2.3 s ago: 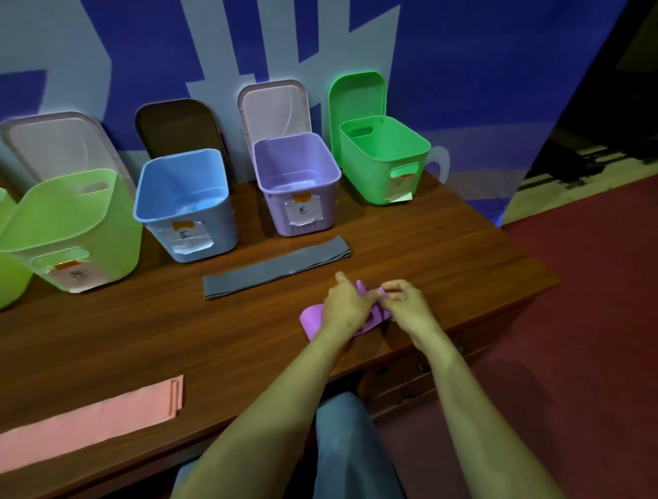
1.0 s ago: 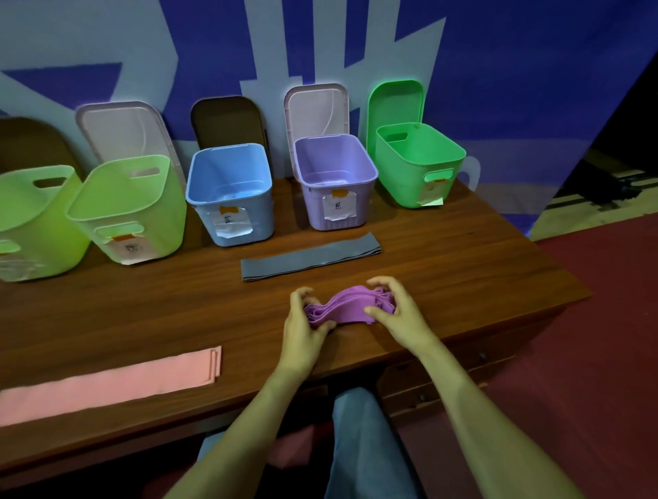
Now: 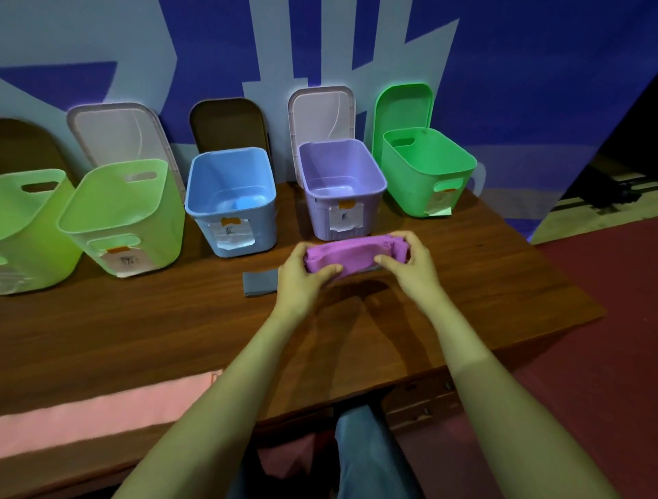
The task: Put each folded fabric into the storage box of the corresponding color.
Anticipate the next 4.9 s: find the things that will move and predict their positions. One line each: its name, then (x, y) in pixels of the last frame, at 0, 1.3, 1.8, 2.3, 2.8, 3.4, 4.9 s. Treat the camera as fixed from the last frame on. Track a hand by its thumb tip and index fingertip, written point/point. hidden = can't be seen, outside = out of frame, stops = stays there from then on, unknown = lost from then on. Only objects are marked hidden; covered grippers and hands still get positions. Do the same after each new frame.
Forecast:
purple fabric bands: (356, 254) (333, 198) (331, 183) (329, 188) stops
gray fabric bands: (263, 282) (263, 282) (263, 282) (263, 282) (263, 282) (311, 260) (297, 274)
left hand: (341, 266)/(322, 253) (329, 204)/(317, 204) (332, 191)/(329, 193) (293, 165)/(297, 159) (253, 269)/(243, 262) (259, 282)/(247, 277) (322, 272)/(309, 269)
right hand: (376, 259)/(385, 239) (340, 187)/(330, 177) (339, 174)/(330, 163) (328, 150)/(325, 141) (291, 253)/(287, 241) (293, 281)/(287, 268) (335, 271)/(324, 271)

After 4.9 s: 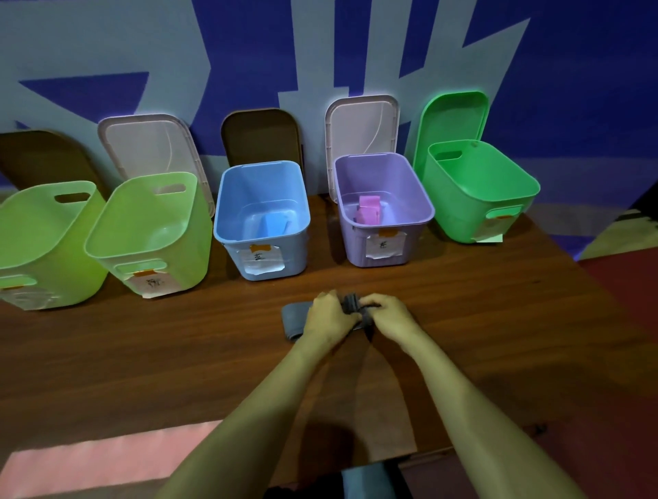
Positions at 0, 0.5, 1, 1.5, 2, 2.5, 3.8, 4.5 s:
gray fabric bands: (331, 317) (329, 317) (330, 318) (297, 348) (218, 334) (145, 242) (82, 254) (68, 247)
left hand: (357, 311)/(342, 305) (296, 309)/(291, 295) (303, 334)/(298, 323) (283, 340)/(270, 306) (216, 359)/(206, 324) (136, 271)/(119, 264) (45, 251)/(36, 251) (24, 240)/(32, 243)
right hand: (370, 308)/(358, 306) (351, 309)/(363, 304) (361, 318)/(362, 297) (290, 343)/(281, 313) (205, 321)/(194, 302) (137, 212)/(136, 197) (72, 229)/(76, 211) (54, 208)/(52, 209)

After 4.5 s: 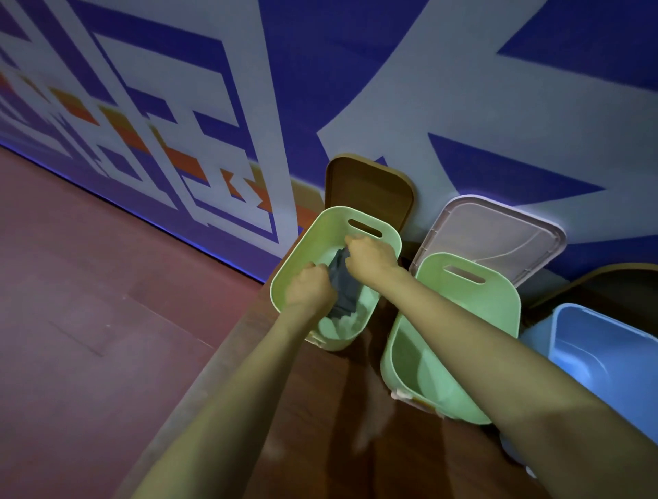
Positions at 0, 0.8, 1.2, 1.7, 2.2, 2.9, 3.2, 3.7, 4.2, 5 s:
left hand: (325, 280)/(324, 277) outside/(428, 483) outside outside outside outside outside outside outside outside
right hand: (358, 252)/(352, 245) outside/(459, 492) outside outside outside outside outside outside outside outside

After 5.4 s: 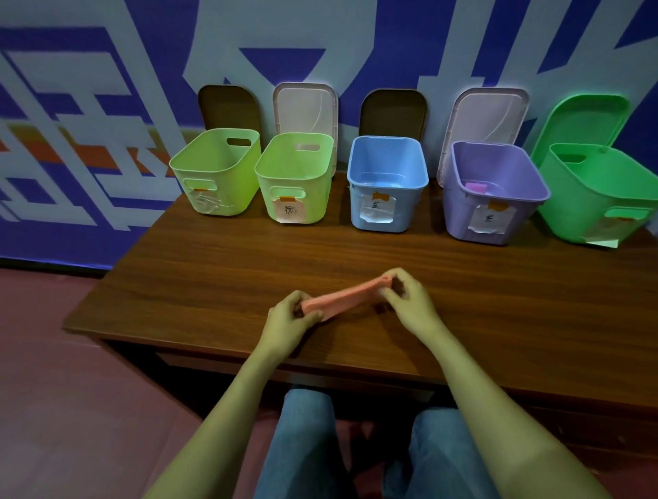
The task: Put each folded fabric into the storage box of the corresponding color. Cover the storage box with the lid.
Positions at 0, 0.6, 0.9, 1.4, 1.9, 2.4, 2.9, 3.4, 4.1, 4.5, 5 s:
pink fabric bands: (347, 298) (308, 165) (307, 172) (306, 201) (301, 189) stops
brown lid: (230, 110) (230, 110) (230, 110) (230, 110) (230, 110) (230, 110) (230, 110) (227, 108) (205, 116) (209, 146) (209, 146)
left hand: (320, 312)/(316, 307) (300, 162)/(295, 166) (299, 167)/(290, 159) (297, 189)/(293, 189) (289, 173)/(287, 174) (242, 122)/(242, 121) (208, 101)/(202, 99) (193, 79)/(199, 98) (172, 107)/(168, 102) (173, 158)/(168, 142) (169, 156)/(166, 146)
right hand: (381, 288)/(377, 284) (329, 134)/(327, 125) (316, 140)/(299, 142) (304, 175)/(298, 178) (311, 156)/(301, 158) (278, 119)/(272, 116) (239, 103)/(252, 96) (237, 86)/(252, 96) (218, 118)/(231, 110) (207, 167)/(224, 150) (209, 169)/(220, 154)

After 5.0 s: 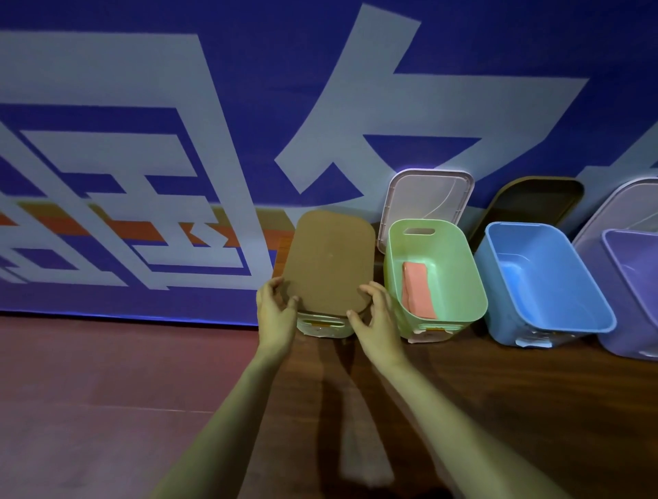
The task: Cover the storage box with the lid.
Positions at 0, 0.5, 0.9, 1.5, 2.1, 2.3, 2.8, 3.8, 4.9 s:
pale lilac lid: (426, 200) (426, 200) (426, 200) (426, 200) (426, 200) (426, 200) (427, 197) (450, 219) (435, 268)
left hand: (296, 296)/(285, 277) (295, 301)/(290, 280) (295, 305)/(294, 286) (322, 254)/(313, 235) (320, 249)/(309, 231) (319, 246)/(312, 231) (406, 205)/(391, 191) (418, 208)/(407, 212) (403, 309)/(399, 283)
right hand: (350, 312)/(358, 288) (348, 308)/(364, 279) (348, 312)/(362, 287) (342, 255)/(348, 234) (337, 249)/(343, 230) (341, 245)/(344, 229) (462, 203)/(472, 184) (507, 216)/(505, 218) (479, 304)/(480, 282)

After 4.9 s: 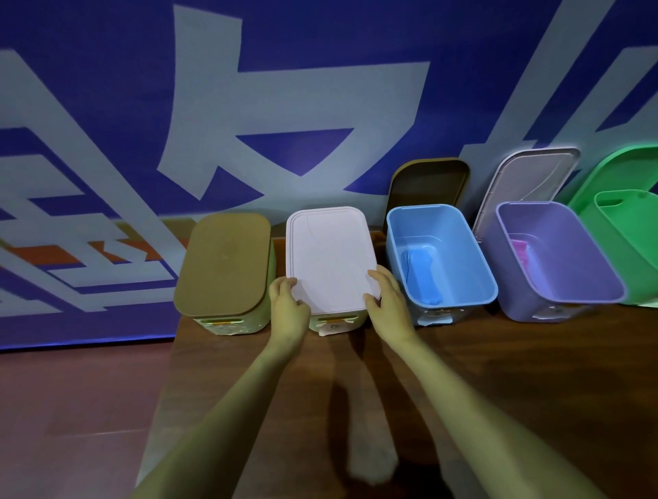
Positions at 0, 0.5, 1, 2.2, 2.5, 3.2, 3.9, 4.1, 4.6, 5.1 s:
brown lid: (427, 185) (427, 185) (427, 185) (427, 185) (427, 185) (440, 186) (437, 249) stops
left hand: (295, 305)/(293, 280) (319, 266)/(313, 250) (325, 246)/(311, 227) (400, 212)/(396, 202) (408, 175)/(391, 179) (403, 176)/(400, 187) (421, 287)/(409, 256) (419, 290)/(413, 259) (414, 292)/(417, 264) (413, 290)/(417, 266)
right hand: (366, 292)/(369, 269) (359, 262)/(363, 241) (351, 232)/(357, 211) (451, 205)/(450, 196) (469, 179)/(476, 175) (499, 166)/(487, 179) (477, 270)/(480, 249) (483, 275)/(485, 252) (485, 280)/(484, 261) (484, 277)/(483, 259)

